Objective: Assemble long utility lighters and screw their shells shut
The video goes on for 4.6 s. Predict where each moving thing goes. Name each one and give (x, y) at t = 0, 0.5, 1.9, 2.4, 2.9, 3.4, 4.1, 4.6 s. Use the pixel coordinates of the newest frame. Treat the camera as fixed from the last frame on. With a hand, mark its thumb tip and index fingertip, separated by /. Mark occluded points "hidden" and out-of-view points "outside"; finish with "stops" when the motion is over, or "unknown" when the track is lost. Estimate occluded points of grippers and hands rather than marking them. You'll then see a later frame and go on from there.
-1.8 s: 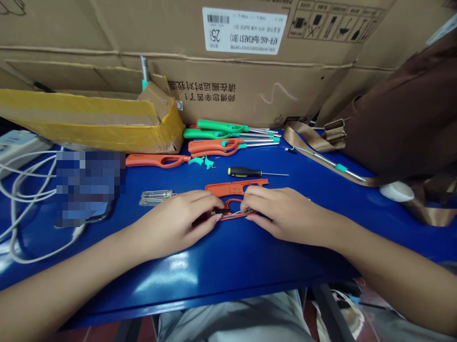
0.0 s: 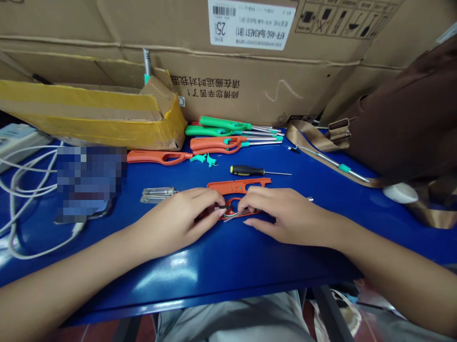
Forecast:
left hand: (221, 213)/(224, 212) (222, 214)/(225, 213) (230, 223)/(236, 214) (230, 224)/(233, 217) (229, 224)/(236, 213) (165, 201)/(171, 197) (187, 189)/(195, 179) (204, 178)/(221, 161)
right hand: (249, 221)/(241, 217) (247, 225)/(236, 208) (251, 204)/(249, 210) (244, 208)/(246, 211) (242, 209)/(244, 211) (252, 211)/(252, 209) (246, 224)/(242, 220) (249, 229)/(245, 225)

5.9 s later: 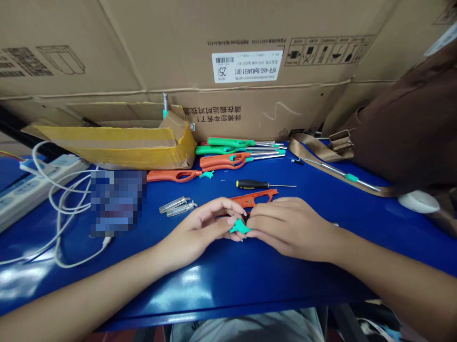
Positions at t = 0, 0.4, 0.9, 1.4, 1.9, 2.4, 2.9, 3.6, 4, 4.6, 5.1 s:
open orange lighter body with metal nozzle: (242, 222) (244, 225) (246, 227) (245, 227) stops
teal plastic trigger: (239, 227) (254, 220) (257, 221) (255, 223) (250, 225) (251, 227) (250, 224) (248, 223) (249, 227) stops
left hand: (240, 219)/(245, 216) (234, 232)/(240, 217) (230, 237)/(240, 226) (230, 238)/(241, 228) (231, 237)/(240, 232) (232, 239)/(244, 223) (232, 236)/(243, 228) (231, 235)/(244, 226) (227, 241)/(243, 228) (226, 242)/(243, 231) (231, 239)/(248, 225)
right hand: (250, 234)/(250, 231) (269, 221)/(267, 225) (271, 222)/(271, 229) (269, 225)/(271, 232) (265, 226)/(269, 235) (265, 230)/(267, 237) (263, 225)/(265, 233) (260, 226)/(266, 232) (263, 230)/(266, 237) stops

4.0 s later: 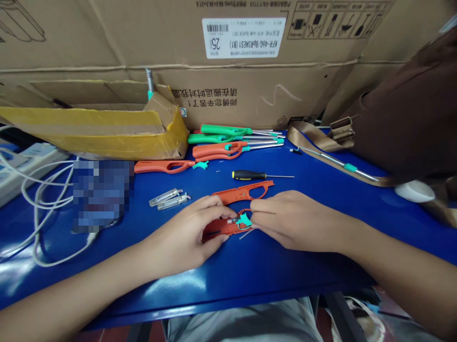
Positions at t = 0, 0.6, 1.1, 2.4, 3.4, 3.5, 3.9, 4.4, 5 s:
right hand: (259, 222)/(263, 229) (257, 225)/(263, 231) (257, 224)/(260, 231) (258, 220)/(259, 228) (264, 224)/(261, 225) (264, 224)/(262, 225) (263, 219)/(261, 220) (262, 222)/(265, 225) (258, 225)/(264, 224)

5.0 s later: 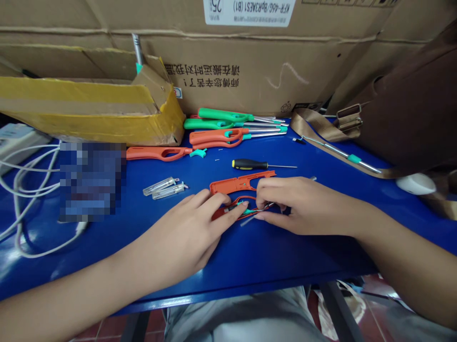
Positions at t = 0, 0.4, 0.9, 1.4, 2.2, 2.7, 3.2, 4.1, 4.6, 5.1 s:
clear plastic fuel tank: (169, 192) (169, 192) (169, 192) (169, 192) (169, 192) (169, 192) (169, 192) (169, 192) (168, 189) (183, 190)
left hand: (220, 227)/(245, 207) (222, 226)/(244, 206) (222, 227)/(245, 209) (223, 227)/(245, 210) (219, 226)/(240, 208) (227, 221)/(237, 214) (228, 221)/(239, 213) (227, 224)/(236, 212) (169, 188)/(168, 185) (177, 192)/(186, 191)
right hand: (259, 216)/(266, 215) (260, 208)/(262, 215) (261, 209)/(266, 218) (260, 208)/(263, 217) (259, 214)/(259, 214) (259, 210)/(263, 213) (262, 206)/(259, 212) (252, 220)/(250, 217) (250, 211)/(245, 213) (252, 211)/(243, 212)

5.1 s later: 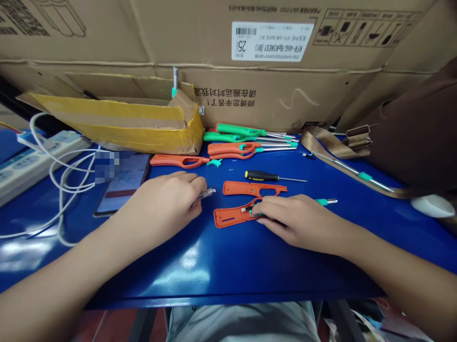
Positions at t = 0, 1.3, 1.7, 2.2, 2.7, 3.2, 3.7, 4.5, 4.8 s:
clear plastic fuel tank: (202, 195) (236, 224) (237, 224) (237, 225) (237, 226) (245, 236) (243, 233) stops
left hand: (197, 196)/(204, 196) (239, 228)/(247, 227) (238, 228)/(246, 227) (238, 230)/(247, 228) (238, 231)/(246, 230) (240, 239)/(240, 242) (247, 239)/(245, 238) (244, 238)/(248, 235) (244, 237)/(251, 232)
right hand: (263, 219)/(255, 220) (262, 219)/(257, 224) (262, 218)/(258, 224) (262, 218)/(258, 224) (262, 222)/(258, 225) (262, 230)/(257, 231) (263, 226)/(260, 231) (264, 225)/(259, 227) (265, 222)/(262, 227)

